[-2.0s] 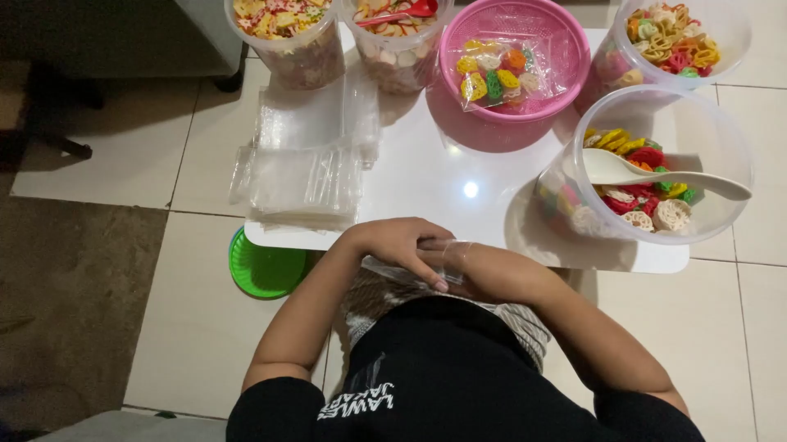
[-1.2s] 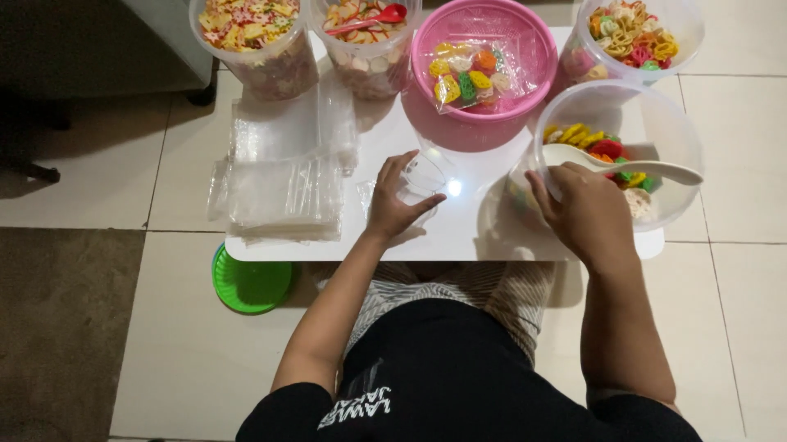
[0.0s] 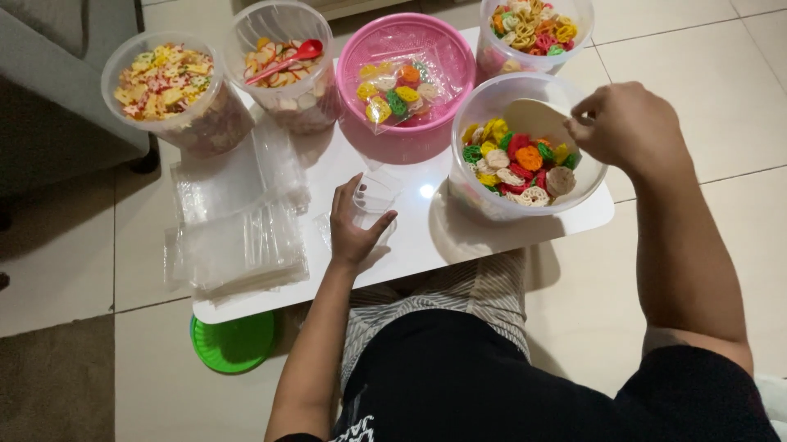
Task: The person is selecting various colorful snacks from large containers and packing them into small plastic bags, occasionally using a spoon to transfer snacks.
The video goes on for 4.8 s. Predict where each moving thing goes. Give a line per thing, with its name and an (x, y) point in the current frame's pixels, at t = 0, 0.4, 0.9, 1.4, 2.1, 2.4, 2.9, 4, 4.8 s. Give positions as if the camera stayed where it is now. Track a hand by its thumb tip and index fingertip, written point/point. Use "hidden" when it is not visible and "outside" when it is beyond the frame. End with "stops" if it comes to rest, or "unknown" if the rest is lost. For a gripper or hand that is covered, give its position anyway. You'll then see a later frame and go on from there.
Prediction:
white plastic spoon: (559, 125) (535, 144) (525, 141) (523, 127) (490, 113) (523, 135) (517, 145) (483, 127) (530, 167)
green wheel snack: (472, 155) (472, 155) (472, 147) (469, 133) (362, 221) (362, 221) (363, 220) hidden hidden
yellow wheel snack: hidden hidden hidden hidden hidden (471, 151) (474, 149) (359, 225) (360, 225)
right hand: (572, 123)/(573, 126) (550, 150)/(555, 157) (530, 143)/(542, 153) (543, 127)/(555, 146) (506, 121)/(519, 122) (528, 137)/(544, 137) (525, 143)/(536, 157) (501, 130)/(512, 137) (542, 164)/(559, 182)

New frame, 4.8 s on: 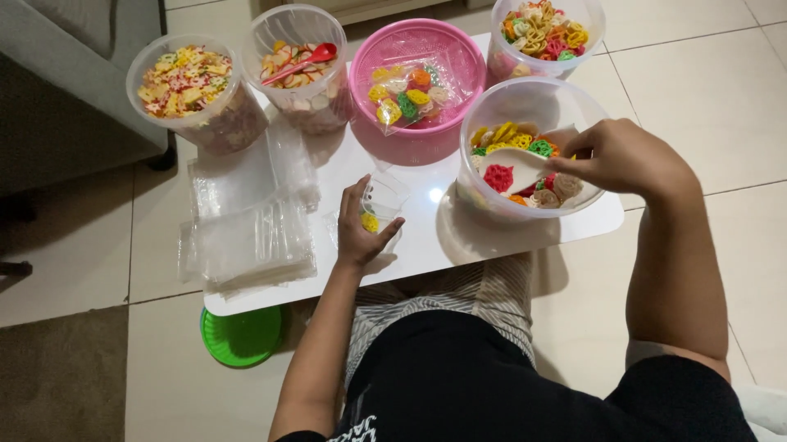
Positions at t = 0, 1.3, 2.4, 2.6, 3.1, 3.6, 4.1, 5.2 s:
white plastic spoon: (537, 166) (520, 113) (533, 129) (502, 137) (416, 160) (531, 152) (509, 159) (533, 165)
red wheel snack: (498, 177) (369, 223) stops
cream wheel snack: hidden hidden (492, 130) (473, 135) (374, 222) stops
right hand: (550, 165)/(568, 184) (545, 118)/(563, 118) (554, 129)/(562, 151) (535, 136)/(555, 156) (454, 166)/(458, 158) (549, 153)/(555, 152) (518, 168)/(528, 172) (551, 169)/(562, 170)

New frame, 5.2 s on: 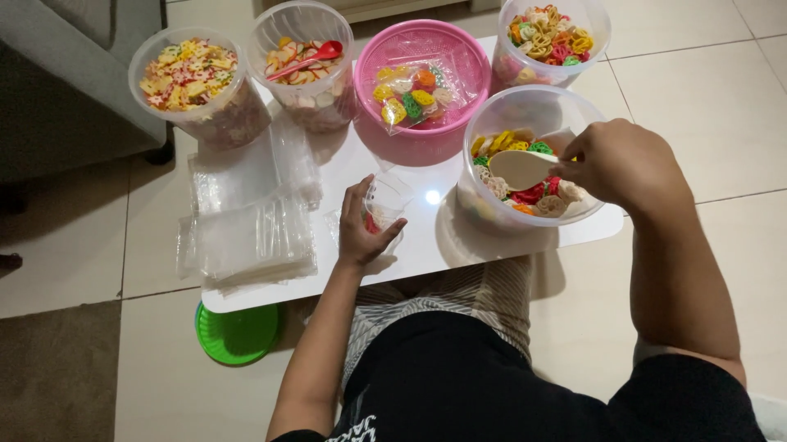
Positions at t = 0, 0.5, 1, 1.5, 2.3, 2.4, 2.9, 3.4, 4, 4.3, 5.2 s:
small clear plastic bag: (384, 206) (384, 207) (384, 208) (383, 207) (382, 206) (384, 205) (384, 206) (368, 198) (362, 200) (373, 188) (371, 209)
large clear tub of wheel snacks: (532, 161) (532, 161) (532, 161) (532, 161) (532, 161) (532, 161) (547, 154) (561, 145) stops
white plastic spoon: (546, 166) (529, 159) (559, 148) (457, 162) (528, 169) (542, 162) stops
green wheel snack: hidden hidden hidden hidden hidden hidden hidden hidden (376, 227) (386, 201) (389, 228)
yellow wheel snack: hidden hidden hidden hidden hidden hidden hidden hidden (356, 237) (361, 238) (374, 240)
red wheel snack: (370, 223) (372, 223) (372, 224) (370, 224) (368, 224) (369, 223) (370, 224) (361, 218) (367, 219) (379, 194) (369, 221)
cream wheel snack: (381, 219) (382, 219) (382, 219) (381, 220) hidden hidden hidden hidden (356, 212) (366, 198) (359, 214)
cream wheel snack: (496, 187) (489, 165) (514, 152) (421, 165) (384, 211) (384, 210) (385, 210) (371, 203) (356, 189) (368, 178) (364, 197)
left hand: (404, 220)/(371, 177) (405, 221)/(372, 178) (405, 220)/(372, 178) (404, 223)/(371, 178) (405, 223)/(371, 178) (404, 223)/(370, 177) (404, 222)/(370, 176) (386, 210)/(357, 176) (301, 186)/(388, 157) (390, 209)/(380, 189) (358, 192)/(372, 191)
right hand: (556, 171)/(566, 173) (543, 164)/(545, 167) (571, 150)/(590, 167) (477, 161)/(484, 166) (535, 154)/(540, 144) (511, 159)/(511, 141) (481, 188)/(487, 175) (490, 154)/(505, 125) (380, 247)/(374, 238) (383, 230)/(381, 195) (384, 216)/(377, 208)

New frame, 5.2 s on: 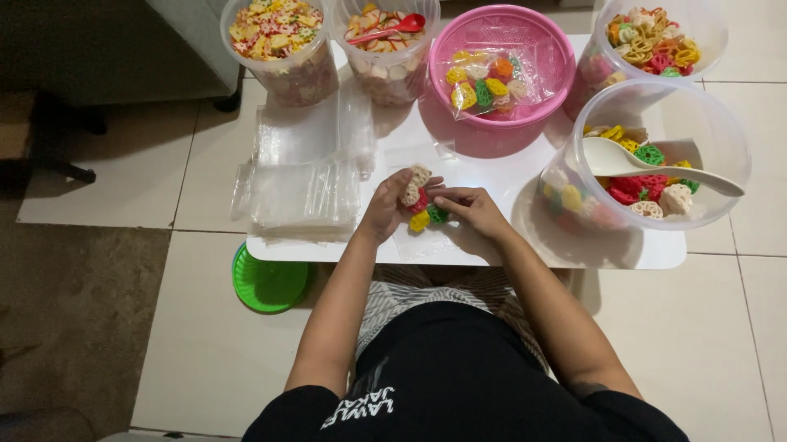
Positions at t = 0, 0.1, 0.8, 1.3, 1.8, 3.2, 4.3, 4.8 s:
small clear plastic bag: (423, 190) (423, 191) (419, 197) (416, 196) (421, 202) (413, 187) (416, 182) (408, 176)
green wheel snack: (437, 212) (437, 214) (433, 220) (431, 219) (436, 238) (445, 217) (448, 221) (435, 210)
red wheel snack: (418, 201) (417, 203) (411, 211) (410, 211) (415, 215) (416, 198) (416, 199) (404, 189)
cream wheel snack: (417, 177) (416, 178) (407, 184) (402, 183) (410, 187) (396, 172) (393, 171) (376, 165)
left hand: (415, 170)/(428, 172) (416, 172)/(426, 173) (419, 182)/(427, 169) (421, 188)/(418, 173) (423, 189)/(423, 175) (398, 157)/(388, 144) (412, 171)/(421, 159) (389, 157)/(403, 157)
right hand: (433, 200)/(427, 191) (431, 205)/(427, 193) (433, 209)/(439, 204) (436, 195)/(428, 198) (431, 209)/(444, 207) (454, 197)/(437, 193) (445, 210)/(456, 201) (438, 215)/(441, 192)

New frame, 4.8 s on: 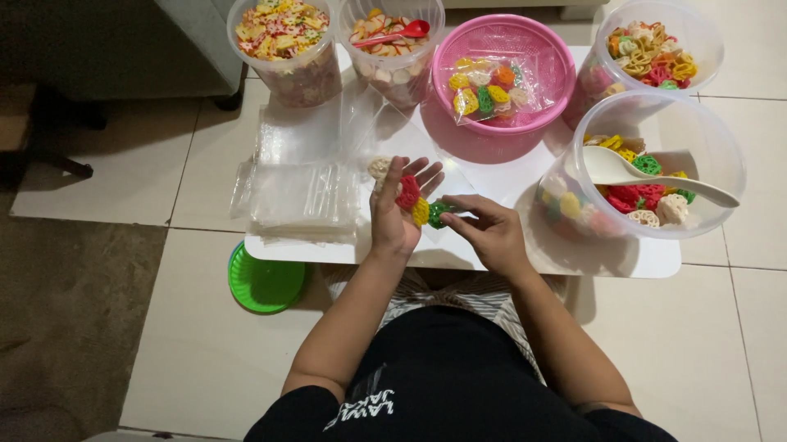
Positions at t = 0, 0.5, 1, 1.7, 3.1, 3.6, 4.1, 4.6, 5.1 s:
small clear plastic bag: (412, 180) (411, 181) (406, 175) (421, 173) (423, 188) (428, 202) (429, 200) (431, 186) (433, 195)
green wheel snack: (438, 215) (436, 222) (430, 213) (444, 215) (439, 232) (414, 250) (419, 251) (393, 241) (371, 232)
yellow wheel snack: (419, 211) (421, 214) (415, 206) (431, 205) (427, 224) (409, 237) (411, 237) (393, 227) (377, 219)
red wheel snack: (407, 193) (412, 193) (404, 186) (419, 186) (420, 208) (412, 221) (414, 220) hidden hidden
cream wheel snack: hidden (386, 186) (377, 178) (404, 182) (413, 196) (412, 205) (412, 205) hidden hidden
cream wheel snack: (380, 168) (379, 169) (370, 162) (392, 158) (400, 171) (418, 186) (414, 184) hidden hidden
left hand: (394, 161)/(407, 161) (404, 162)/(396, 171) (388, 156)/(382, 161) (401, 159)/(407, 150) (414, 162)/(430, 149) (422, 168)/(437, 173) (409, 161)/(435, 158) (469, 200)/(404, 155) (456, 220)/(426, 165)
right hand: (440, 219)/(444, 197) (446, 212)/(448, 198) (433, 228)/(435, 209) (453, 200)/(444, 192) (451, 201)/(453, 184) (443, 224)/(441, 206) (440, 255)/(432, 232) (416, 263)/(421, 230) (455, 191)/(470, 169)

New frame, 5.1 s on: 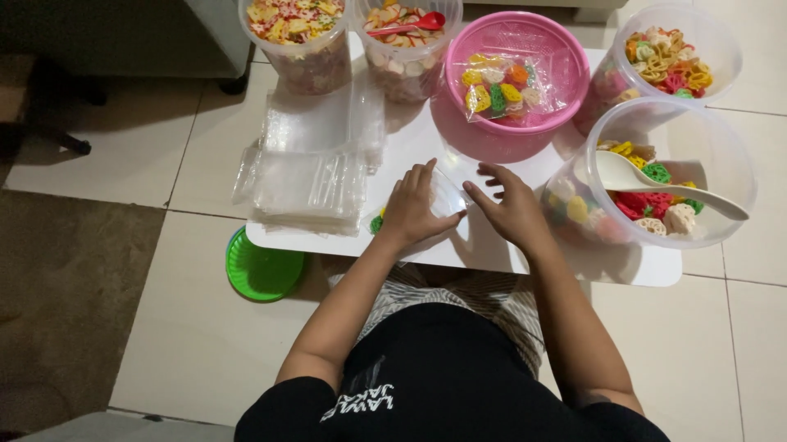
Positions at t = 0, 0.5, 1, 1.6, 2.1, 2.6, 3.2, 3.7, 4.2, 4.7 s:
small clear plastic bag: (440, 192) (393, 187) (438, 188) (435, 195) (436, 187) (434, 187) (434, 186) (434, 188) (462, 195) (448, 196)
large clear tub of wheel snacks: (657, 178) (657, 178) (657, 178) (611, 177) (614, 185) stops
white plastic spoon: (657, 187) (657, 187) (657, 187) (657, 187) (655, 177) (665, 171) (666, 199) (673, 180) (633, 161) (667, 160)
cream wheel snack: hidden hidden hidden (427, 189) (424, 188) (422, 188) (422, 189) (422, 191) (454, 197) hidden
yellow wheel snack: hidden hidden hidden hidden hidden (573, 187) (571, 183) (569, 173) (522, 159) (430, 202)
left hand: (463, 218)/(435, 160) (464, 210)/(434, 167) (460, 207)/(425, 150) (462, 208)/(433, 150) (456, 205)/(428, 148) (454, 205)/(427, 151) (453, 204)/(427, 151) (453, 204)/(428, 151) (480, 222)/(461, 155) (470, 218)/(446, 150)
right hand: (465, 188)/(480, 167) (392, 177)/(390, 160) (576, 154)/(587, 139) (550, 197)/(549, 201) (635, 190)/(638, 195) (639, 179)/(647, 188) (641, 202)/(655, 228) (643, 188)/(658, 220) (600, 177)/(600, 168) (649, 177)/(662, 185)

